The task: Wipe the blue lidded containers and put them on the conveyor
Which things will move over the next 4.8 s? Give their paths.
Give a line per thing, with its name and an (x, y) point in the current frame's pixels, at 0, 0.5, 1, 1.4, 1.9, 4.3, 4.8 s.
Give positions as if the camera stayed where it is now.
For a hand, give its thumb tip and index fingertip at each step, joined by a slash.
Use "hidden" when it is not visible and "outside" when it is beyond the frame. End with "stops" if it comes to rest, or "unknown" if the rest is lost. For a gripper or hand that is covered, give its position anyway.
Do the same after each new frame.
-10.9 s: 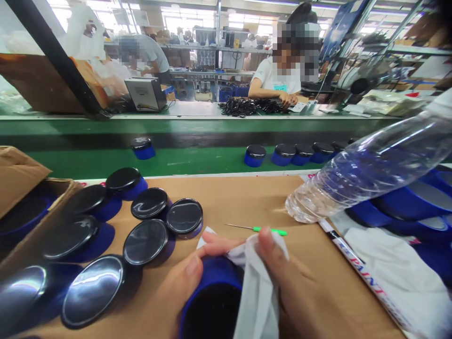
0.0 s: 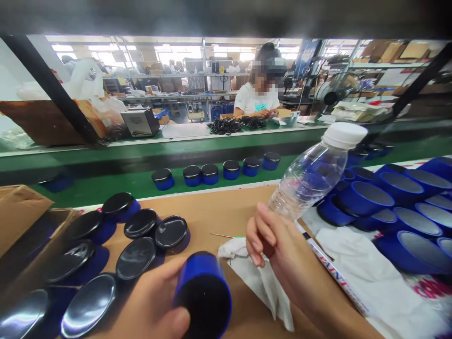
blue container with black lid: hidden hidden (135, 163) (44, 180) stops
blue container with black lid: (162, 179) (162, 179) (162, 179) (164, 178) hidden (150, 204) (150, 204)
blue container with black lid: (192, 175) (192, 175) (192, 175) (192, 175) (182, 171) (172, 208) (172, 208)
blue container with black lid: (210, 173) (210, 173) (210, 173) (210, 173) (210, 173) (210, 276) (317, 304)
right hand: (222, 245)/(221, 210) (224, 256)/(207, 255) (215, 263)/(206, 261) (221, 260)/(210, 260) (224, 252)/(213, 255) (227, 288)/(211, 231) unknown

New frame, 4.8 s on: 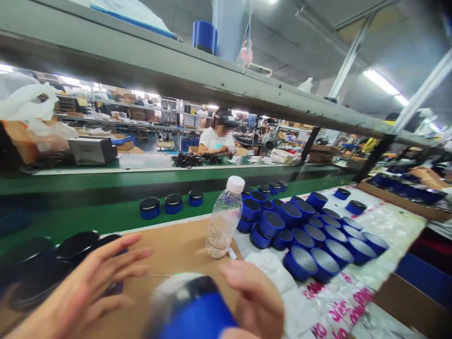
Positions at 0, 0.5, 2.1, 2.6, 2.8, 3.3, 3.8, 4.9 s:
white wiping cloth: (168, 290) (168, 290) (168, 290) (168, 290) (168, 290) (168, 290) (168, 290) (199, 268)
blue container with black lid: (198, 313) (279, 188) hidden hidden hidden hidden hidden hidden
blue container with black lid: (149, 208) (149, 208) (132, 332) (144, 334) (140, 329) (145, 328) (136, 309) hidden
right hand: (196, 332)/(217, 303) (276, 182)/(277, 179) (99, 334)/(87, 287) (116, 321)/(100, 291) (123, 322)/(114, 266) (136, 296)/(110, 269) (110, 331)/(125, 253) (204, 227)/(198, 227)

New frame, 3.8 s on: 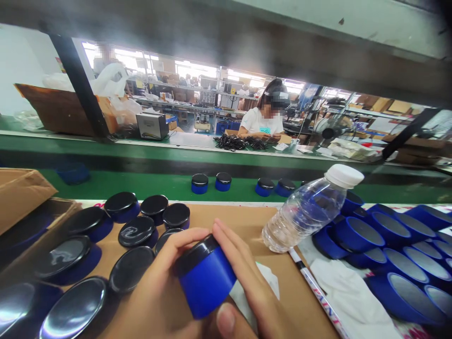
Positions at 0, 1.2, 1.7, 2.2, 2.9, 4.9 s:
white wiping cloth: (260, 287) (291, 267) (212, 283) (226, 293) (216, 293) (247, 280)
blue container with black lid: (206, 277) hidden (195, 280) (197, 290) (190, 303) hidden
right hand: (214, 308)/(213, 228) (304, 221)/(289, 218) (215, 292)/(198, 297) (220, 300)/(211, 295) (225, 286)/(215, 290) (263, 247)/(250, 256)

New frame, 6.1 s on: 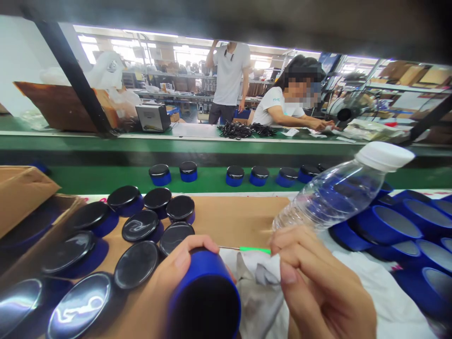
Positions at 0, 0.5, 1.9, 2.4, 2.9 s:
white wiping cloth: (260, 290) (237, 280) (265, 333) hidden hidden
blue container with black lid: (205, 297) (204, 297) (252, 267) (267, 259) (265, 253)
blue container with black lid: (160, 174) (160, 174) (160, 174) (147, 172) hidden
left hand: (195, 241)/(215, 253) (201, 247)/(218, 252) (180, 168)/(170, 133) (156, 169)/(155, 153) unknown
right hand: (279, 268)/(278, 294) (239, 284)/(217, 267) (282, 226)/(224, 230) (287, 212)/(239, 222) (281, 223)/(248, 226)

